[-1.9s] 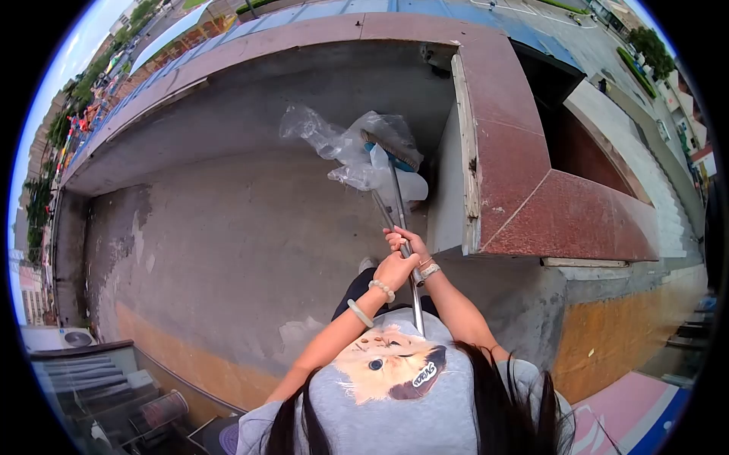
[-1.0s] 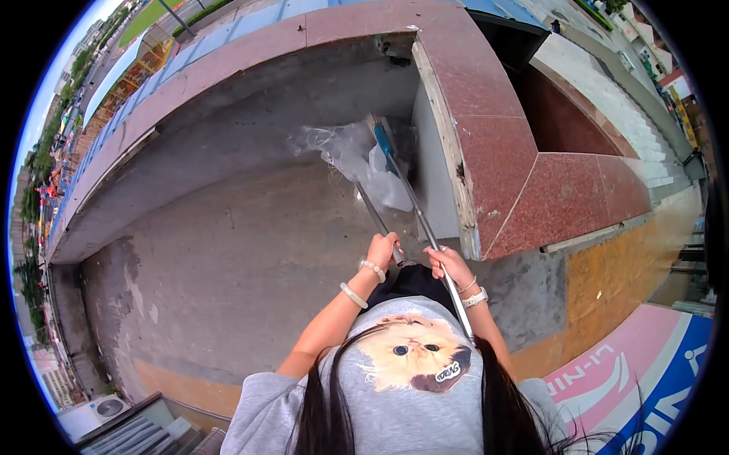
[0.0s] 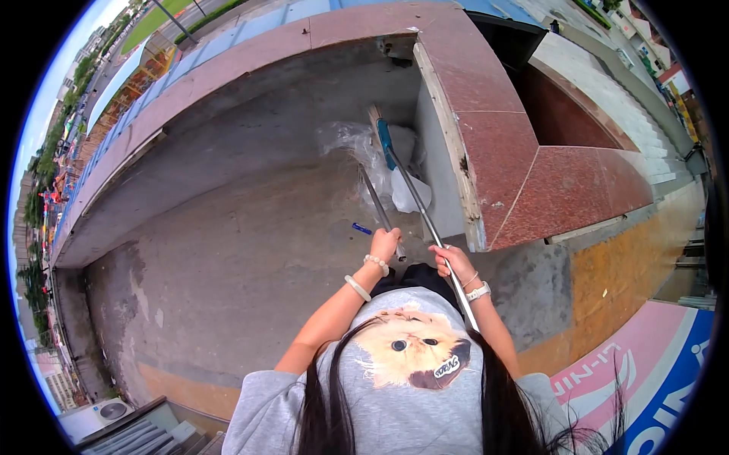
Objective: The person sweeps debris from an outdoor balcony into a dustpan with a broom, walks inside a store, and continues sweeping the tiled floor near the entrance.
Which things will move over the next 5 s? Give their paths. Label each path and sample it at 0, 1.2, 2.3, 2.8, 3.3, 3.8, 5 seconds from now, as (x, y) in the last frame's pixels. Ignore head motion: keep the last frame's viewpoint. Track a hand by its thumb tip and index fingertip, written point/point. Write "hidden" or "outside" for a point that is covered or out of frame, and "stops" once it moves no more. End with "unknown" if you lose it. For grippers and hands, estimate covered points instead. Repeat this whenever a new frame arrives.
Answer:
blue-headed broom with metal handle: (411, 190) (419, 187) (409, 199) (409, 198) (416, 193) (424, 227) (394, 199)
gray long-handled dustpan: (363, 173) (364, 170) (355, 171) (358, 169) (356, 171) (365, 165) (313, 191)
large clear plastic bag: (351, 140) (367, 136) (371, 136) (383, 148) (382, 146) (397, 143) (370, 157)
small clear plastic wrapper: (372, 184) (381, 173) (382, 192) (388, 194) (386, 199) (377, 206) (382, 226)
white paper sheet: (410, 191) (414, 186) (415, 187) (417, 185) (413, 194) (411, 225) (413, 257)
left hand: (398, 230)/(397, 239) (410, 225)/(411, 231) (397, 236)/(394, 242) (405, 232)/(404, 238) (401, 217)/(403, 225) (398, 211)/(400, 218) (326, 248)/(324, 259)
right hand: (438, 245)/(431, 247) (434, 233)/(437, 240) (432, 252)/(437, 259) (417, 228)/(420, 236) (448, 268)/(449, 270) (464, 318)/(465, 317) (417, 235)/(423, 242)

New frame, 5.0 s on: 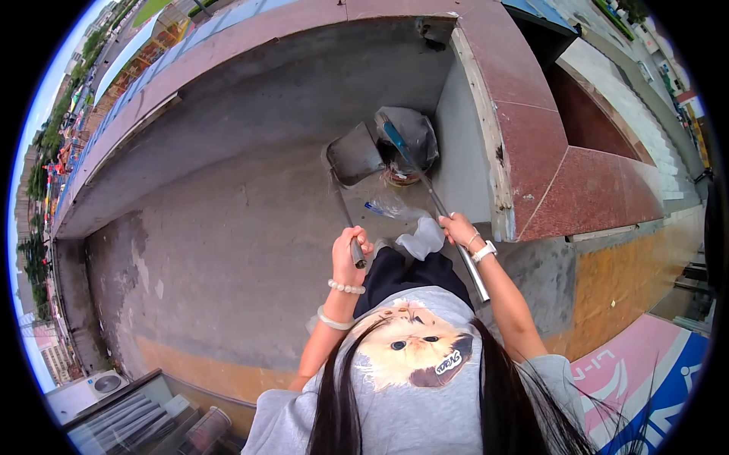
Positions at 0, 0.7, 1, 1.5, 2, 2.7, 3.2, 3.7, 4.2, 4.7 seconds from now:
blue-headed broom with metal handle: (424, 180) (423, 181) (420, 181) (420, 178) (413, 182) (452, 259) (459, 329) (431, 281) (357, 231) (362, 215)
gray long-handled dustpan: (350, 163) (331, 182) (331, 197) (339, 210) (341, 206) (376, 231) (362, 224) (341, 200) (334, 197) (328, 198)
large clear plastic bag: (408, 134) (404, 132) (404, 135) (404, 135) (410, 151) (410, 161) stops
small clear plastic wrapper: (395, 207) (395, 207) (395, 207) (395, 207) (395, 207) (395, 207) (395, 207) (395, 207) (372, 181) (372, 178)
white paper sheet: (423, 238) (423, 238) (423, 238) (423, 238) (423, 238) (423, 238) (423, 238) (423, 243) (377, 201) (365, 195)
small blue wrapper: (374, 208) (374, 208) (374, 208) (374, 208) (374, 208) (374, 208) (374, 208) (374, 208) (368, 202) (360, 195)
left hand: (358, 224)/(356, 235) (340, 232)/(338, 240) (331, 237)/(331, 243) (333, 237)/(330, 242) (331, 230)/(330, 235) (331, 237)/(331, 241) (325, 221)/(321, 224) (317, 189)/(313, 191) (309, 171)/(306, 172) (305, 185)/(301, 186)
right hand: (445, 219)/(449, 226) (436, 204)/(440, 211) (448, 229)/(454, 232) (436, 227)/(444, 224) (430, 215)/(434, 222) (458, 343)/(460, 337) (444, 379)/(443, 382) (423, 294)/(420, 301) (357, 258)/(355, 265) (371, 274)/(380, 277)

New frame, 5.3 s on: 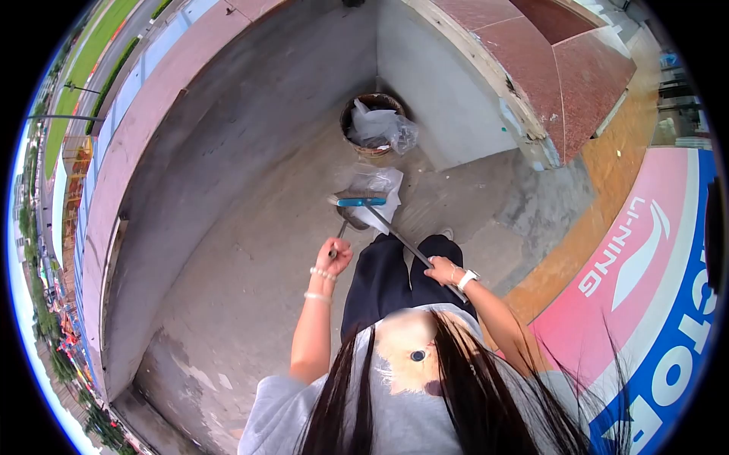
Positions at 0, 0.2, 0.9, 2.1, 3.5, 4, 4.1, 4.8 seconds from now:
blue-headed broom with metal handle: (394, 232) (395, 233) (431, 177) (434, 183) (518, 259) (581, 301) (587, 309) (625, 263)
gray long-handled dustpan: (351, 216) (337, 217) (340, 157) (378, 200) (464, 252) (584, 260) (598, 256) (652, 189)
small clear plastic wrapper: (367, 179) (360, 174) (342, 126) (424, 141) hidden hidden hidden hidden
white paper sheet: (383, 199) (368, 204) (368, 143) (376, 137) (371, 124) (371, 124) (371, 124) hidden
left hand: (337, 238)/(332, 245) (323, 272)/(317, 282) (379, 274)/(380, 283) (393, 268)/(395, 283) (440, 259)/(436, 266) (572, 244)/(571, 248) (587, 239)/(586, 241) (646, 177)/(646, 175)
right hand: (426, 269)/(432, 266) (446, 281)/(449, 276) (473, 259)/(473, 256) (480, 248)/(471, 249) (535, 333)/(532, 330) (568, 327)/(566, 333) (576, 324)/(573, 331) (623, 278)/(624, 280)

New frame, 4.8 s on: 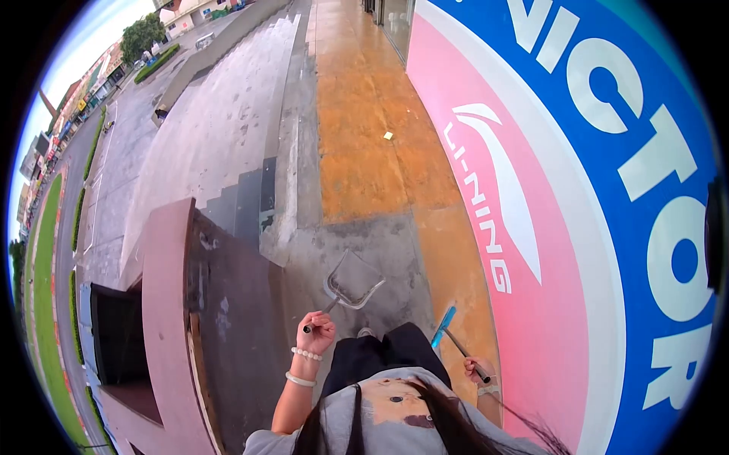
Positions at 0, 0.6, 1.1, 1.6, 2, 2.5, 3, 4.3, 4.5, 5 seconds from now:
blue-headed broom with metal handle: (453, 339) (459, 199) (433, 124) (413, 75) (410, 57) (412, 64) (403, 77) (390, 64) (401, 63) (424, 56)
gray long-handled dustpan: (352, 283) (360, 150) (362, 91) (368, 83) (379, 80) (383, 79) (382, 81) (378, 84) (379, 78) (374, 53)
small yellow paper scrap: (388, 135) (388, 135) (388, 135) (388, 135) (388, 135) (388, 135) (389, 127) (372, 150) (371, 147) (360, 119)
left hand: (319, 310)/(311, 317) (329, 159)/(326, 159) (342, 97)/(339, 97) (355, 88)/(354, 87) (367, 86)/(366, 84) (369, 85)/(371, 82) (366, 87)/(365, 85) (363, 89)/(360, 87) (361, 82)/(359, 81) (356, 57)/(355, 55)
right hand: (468, 353)/(471, 357) (469, 203)/(471, 204) (452, 127)/(451, 127) (429, 84)/(432, 84) (425, 65)/(427, 67) (423, 71)/(423, 73) (417, 81)/(419, 85) (415, 64)/(413, 71) (422, 63)/(421, 70) (433, 58)/(435, 62)

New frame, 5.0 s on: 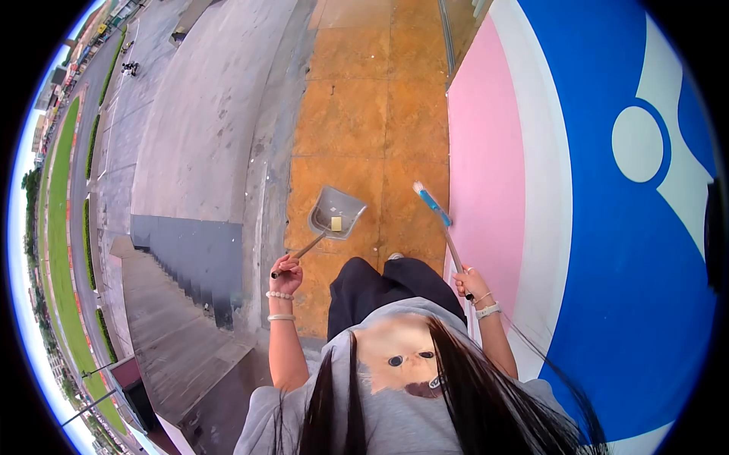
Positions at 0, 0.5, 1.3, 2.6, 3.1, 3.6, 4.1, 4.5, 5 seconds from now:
blue-headed broom with metal handle: (447, 237) (442, 179) (433, 63) outside (408, 2) outside outside outside outside
gray long-handled dustpan: (335, 215) (322, 128) (326, 25) outside outside outside outside outside outside
small yellow paper scrap: (336, 224) (328, 170) (322, 95) (322, 22) (330, 4) outside outside outside outside
left hand: (286, 254)/(281, 261) (277, 165)/(270, 172) (276, 40)/(270, 42) outside outside outside outside outside outside
right hand: (454, 271)/(457, 265) (464, 212)/(466, 217) (443, 60)/(446, 62) outside/(394, 1) (388, 5)/(387, 7) outside outside outside outside

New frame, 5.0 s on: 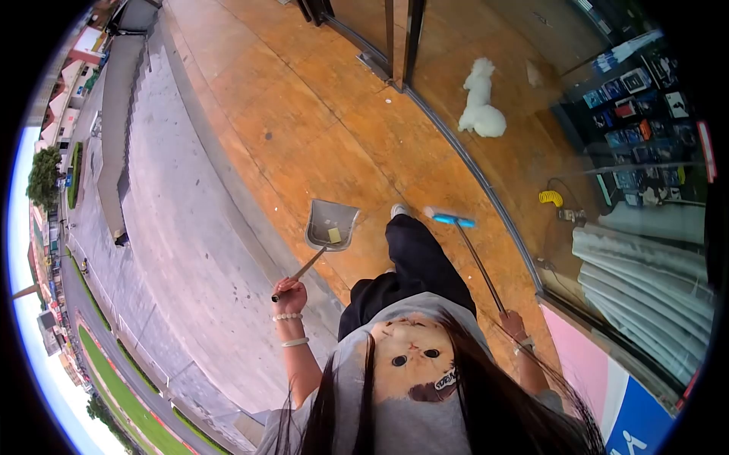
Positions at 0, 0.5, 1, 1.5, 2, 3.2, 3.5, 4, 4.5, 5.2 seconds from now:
blue-headed broom with metal handle: (470, 250) (390, 96) (447, 166) (484, 319) (482, 366) (480, 371) (482, 371) (480, 368) (457, 396) (479, 362)
gray long-handled dustpan: (330, 227) (325, 169) (329, 187) (363, 203) (459, 247) (498, 325) (495, 322) (495, 330) (470, 327) (490, 329)
small yellow paper scrap: (334, 235) (330, 176) (329, 195) (357, 211) (451, 250) (492, 326) (490, 321) (489, 329) (464, 326) (487, 326)
left hand: (283, 276)/(278, 285) (280, 253)/(276, 263) (282, 231)/(276, 237) (301, 225)/(291, 228) (397, 252)/(393, 255) (493, 303)/(492, 306) (490, 295)/(491, 293) (496, 299)/(495, 289) (493, 294)/(478, 291) (498, 301)/(501, 299)
right hand: (501, 312)/(504, 315) (420, 125)/(424, 122) (487, 222)/(489, 217) (480, 362)/(481, 362) (463, 404)/(462, 404) (445, 388)/(443, 390) (445, 398)/(444, 397) (442, 396)/(444, 394) (423, 404)/(422, 401) (450, 377)/(451, 374)

